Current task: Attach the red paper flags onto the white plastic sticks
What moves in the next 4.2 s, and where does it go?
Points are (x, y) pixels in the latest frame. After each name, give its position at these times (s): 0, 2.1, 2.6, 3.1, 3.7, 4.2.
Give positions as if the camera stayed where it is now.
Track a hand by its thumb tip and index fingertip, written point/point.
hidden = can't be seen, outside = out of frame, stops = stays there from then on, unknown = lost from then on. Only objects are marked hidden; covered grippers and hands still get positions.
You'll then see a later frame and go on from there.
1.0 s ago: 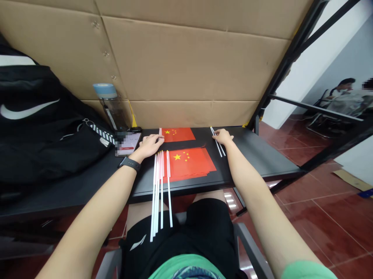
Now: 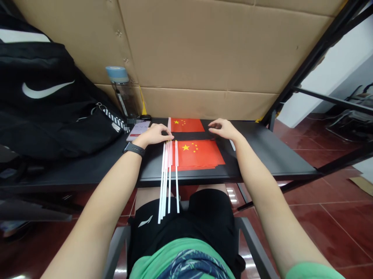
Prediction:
white plastic stick: (177, 176) (177, 176) (177, 176) (177, 176) (182, 174) (178, 166)
left hand: (174, 137)/(171, 138) (175, 142)/(175, 141) (175, 142)/(175, 140) (173, 144)/(172, 140) (173, 139)/(173, 139) (195, 142)/(180, 149)

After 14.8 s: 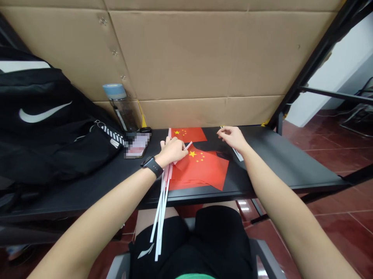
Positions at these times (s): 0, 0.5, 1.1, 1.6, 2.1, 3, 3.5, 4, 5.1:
red paper flag with yellow stars: (205, 167) (195, 151) (184, 133) (192, 134) (192, 136) (186, 137) stops
right hand: (219, 134)/(217, 135) (212, 144)/(210, 141) (217, 135)/(214, 133) (216, 139)/(212, 137) (215, 141)/(212, 140) (205, 144)/(202, 141) (201, 143)/(200, 138) (203, 144)/(202, 140) (204, 145)/(203, 142)

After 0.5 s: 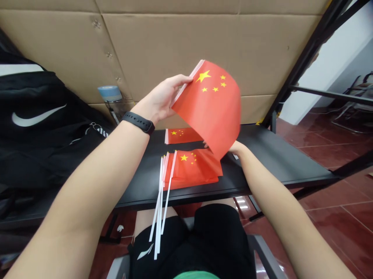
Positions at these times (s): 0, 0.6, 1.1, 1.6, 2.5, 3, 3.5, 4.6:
red paper flag with yellow stars: (192, 151) (180, 133) (189, 134) (188, 136) (182, 137) stops
right hand: (208, 143)/(206, 141) (213, 135)/(210, 132) (212, 138)/(208, 137) (211, 141)/(208, 140) (201, 143)/(199, 141) (198, 143)/(196, 138) (200, 143)/(199, 140) (201, 144)/(200, 142)

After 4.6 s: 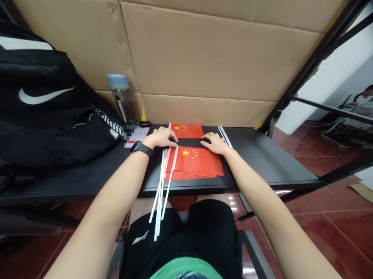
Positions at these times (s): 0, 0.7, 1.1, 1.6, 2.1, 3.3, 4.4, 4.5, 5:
white plastic stick: (170, 181) (187, 184) (201, 179) (211, 164) (201, 154) (197, 148) (174, 121) (178, 122) (207, 148)
red paper flag with yellow stars: (196, 160) (203, 158) (204, 156) (197, 154) (197, 154) (199, 154) (196, 155) (194, 154) (197, 157)
left hand: (176, 145)/(177, 142) (179, 147)/(180, 148) (184, 144)/(184, 145) (187, 136)/(186, 140) (177, 129)/(178, 132) (185, 139)/(186, 140) (162, 113)/(165, 113) (165, 114)/(168, 114) (190, 132)/(194, 135)
right hand: (201, 142)/(201, 139) (202, 142)/(203, 137) (202, 141)/(201, 140) (195, 149)/(197, 155) (196, 152)/(202, 158) (197, 151)/(204, 156) (199, 153)/(200, 158) (200, 153)/(198, 157) (199, 139)/(199, 149)

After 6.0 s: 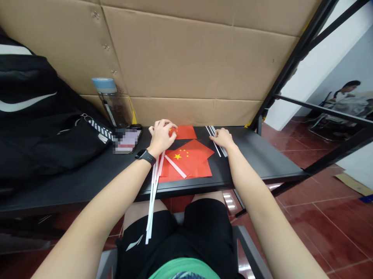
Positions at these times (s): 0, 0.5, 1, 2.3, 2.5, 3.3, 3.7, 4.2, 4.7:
red paper flag with yellow stars: (189, 157) (189, 157) (189, 157) (190, 158) (190, 157) (180, 130) (180, 135) (178, 134) (178, 133)
left hand: (174, 132)/(177, 130) (174, 133)/(177, 130) (175, 133)/(177, 131) (174, 132)/(177, 133) (173, 133)/(177, 133) (162, 136)/(163, 132) (166, 139)/(167, 136) (166, 140)/(166, 137) (166, 140)/(163, 133)
right hand: (211, 137)/(214, 138) (209, 136)/(210, 135) (210, 136)/(210, 134) (199, 145)/(193, 142) (200, 143)/(195, 140) (193, 126)/(190, 122) (191, 133)/(190, 126) (185, 140)/(185, 141) (182, 138)/(183, 135)

